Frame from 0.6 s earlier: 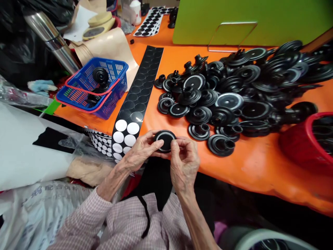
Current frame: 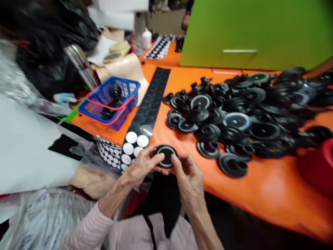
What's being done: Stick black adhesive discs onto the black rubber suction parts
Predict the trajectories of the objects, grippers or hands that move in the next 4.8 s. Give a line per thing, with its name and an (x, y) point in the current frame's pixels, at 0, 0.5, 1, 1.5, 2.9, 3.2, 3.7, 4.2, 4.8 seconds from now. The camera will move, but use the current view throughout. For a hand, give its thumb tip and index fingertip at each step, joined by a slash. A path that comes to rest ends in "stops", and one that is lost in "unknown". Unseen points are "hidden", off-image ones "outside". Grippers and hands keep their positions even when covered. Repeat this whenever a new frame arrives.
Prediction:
black rubber suction part: (165, 156) (115, 100) (115, 100) (115, 100) hidden hidden hidden hidden hidden
black rubber suction part: (209, 149) (209, 149) (209, 149) (209, 149) (183, 151) (182, 155) (182, 159) (180, 158) (176, 160)
black adhesive disc: (146, 130) (146, 130) (148, 134) (151, 139) (199, 164) (189, 163) (180, 158) (178, 157) (175, 159)
left hand: (169, 155)/(169, 149) (123, 125)/(122, 125) (138, 136)/(140, 134) (141, 139)/(136, 138) (188, 150)/(187, 147) (184, 158)/(183, 147) (181, 165)/(184, 150) (180, 165)/(184, 150) (179, 159)/(175, 150)
right hand: (173, 155)/(175, 157) (140, 120)/(139, 118) (143, 136)/(144, 131) (160, 142)/(154, 143) (214, 172)/(222, 164) (205, 166)/(203, 170) (195, 161)/(191, 165) (192, 160)/(188, 164) (186, 160)/(185, 164)

